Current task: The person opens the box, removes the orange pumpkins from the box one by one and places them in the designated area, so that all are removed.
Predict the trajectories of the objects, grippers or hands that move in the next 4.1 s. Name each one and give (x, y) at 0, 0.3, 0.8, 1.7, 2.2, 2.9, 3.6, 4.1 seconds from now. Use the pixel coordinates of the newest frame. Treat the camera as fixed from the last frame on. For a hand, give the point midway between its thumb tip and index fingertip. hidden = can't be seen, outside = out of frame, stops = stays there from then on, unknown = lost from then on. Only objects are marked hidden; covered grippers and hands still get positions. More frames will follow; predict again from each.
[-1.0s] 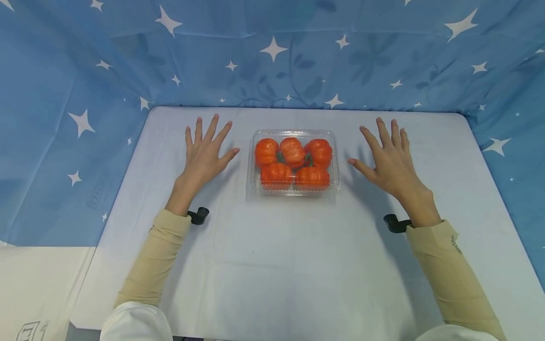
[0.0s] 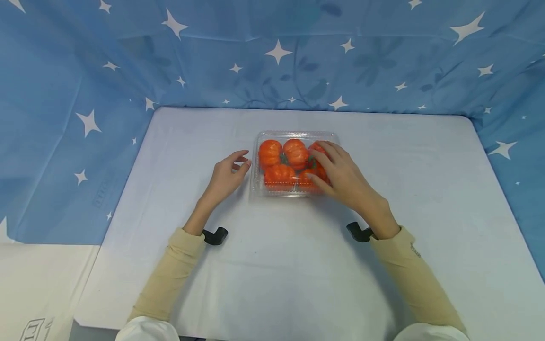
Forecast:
left hand: (253, 157) (256, 163) (256, 167) (256, 171) stops
right hand: (312, 165) (298, 169) (278, 177) (270, 181) (272, 180) (296, 183) (322, 186) (333, 182)

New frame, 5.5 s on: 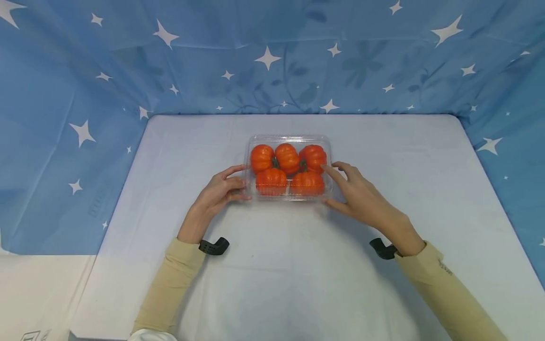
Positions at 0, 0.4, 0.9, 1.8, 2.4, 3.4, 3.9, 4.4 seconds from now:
clear plastic clamshell box: (289, 170) (287, 170) (286, 172) (284, 186) (282, 190) stops
right hand: (328, 186) (332, 176) (334, 138) (329, 119) (323, 121) (322, 135) (329, 137) (321, 157)

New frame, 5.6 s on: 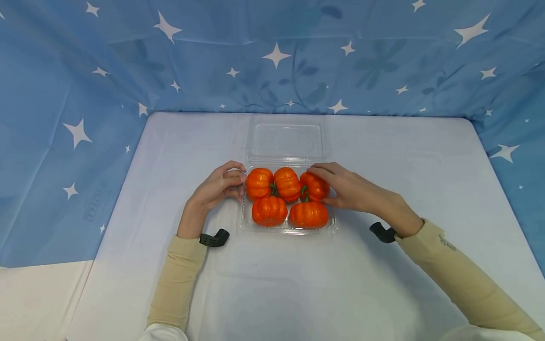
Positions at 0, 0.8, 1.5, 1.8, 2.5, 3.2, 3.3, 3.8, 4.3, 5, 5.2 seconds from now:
small orange pumpkin: (315, 186) (316, 181) (325, 172) (334, 163) (353, 153) (358, 150) (359, 149) (362, 147) stops
right hand: (320, 188) (322, 184) (335, 173) (346, 164) (365, 152) (369, 148) (371, 147) (373, 145) (377, 147) (374, 161) (365, 167)

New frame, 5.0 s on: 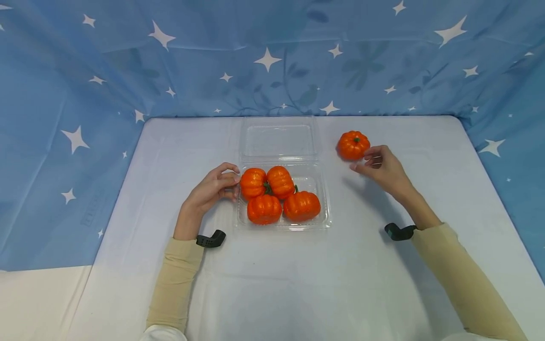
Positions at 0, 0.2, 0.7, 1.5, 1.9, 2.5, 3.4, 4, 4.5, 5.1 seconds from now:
small orange pumpkin: (301, 207) (301, 207) (301, 207) (301, 207) (300, 210) (298, 210) (302, 200) (306, 191) (313, 174) (335, 151)
right hand: (365, 159) (356, 165) (333, 179) (305, 194) (302, 205) (301, 210) (309, 200) (314, 191) (323, 176) (346, 152)

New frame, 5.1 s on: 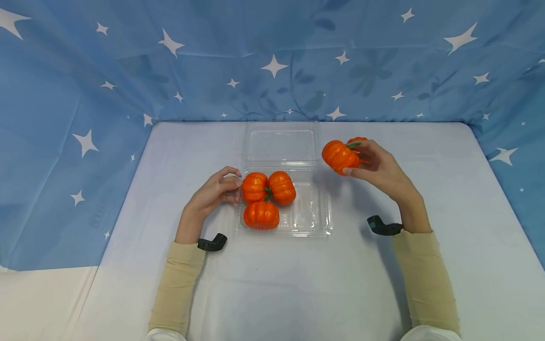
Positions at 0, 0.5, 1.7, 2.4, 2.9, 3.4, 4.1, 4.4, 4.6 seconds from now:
right hand: (351, 158) (354, 161) (352, 164) (350, 162) (337, 162) (317, 166) (284, 172) (273, 178) (272, 183)

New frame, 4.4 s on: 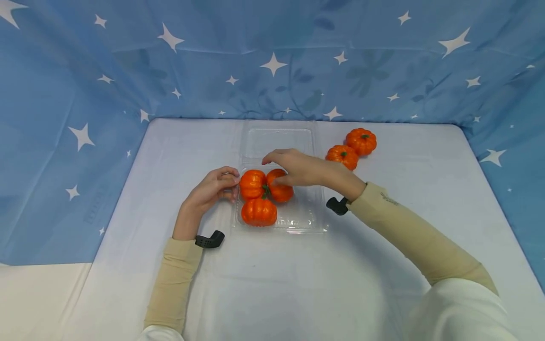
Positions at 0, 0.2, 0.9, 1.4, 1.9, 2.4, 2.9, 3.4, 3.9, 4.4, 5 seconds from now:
small orange pumpkin: (280, 187) (279, 186) (285, 191) (290, 194) (295, 196) (295, 197) (296, 196) (295, 192) (301, 187) (311, 183) (333, 182)
right hand: (272, 175) (271, 180) (281, 190) (290, 193) (298, 195) (299, 196) (302, 195) (304, 191) (310, 188) (320, 183) (344, 181)

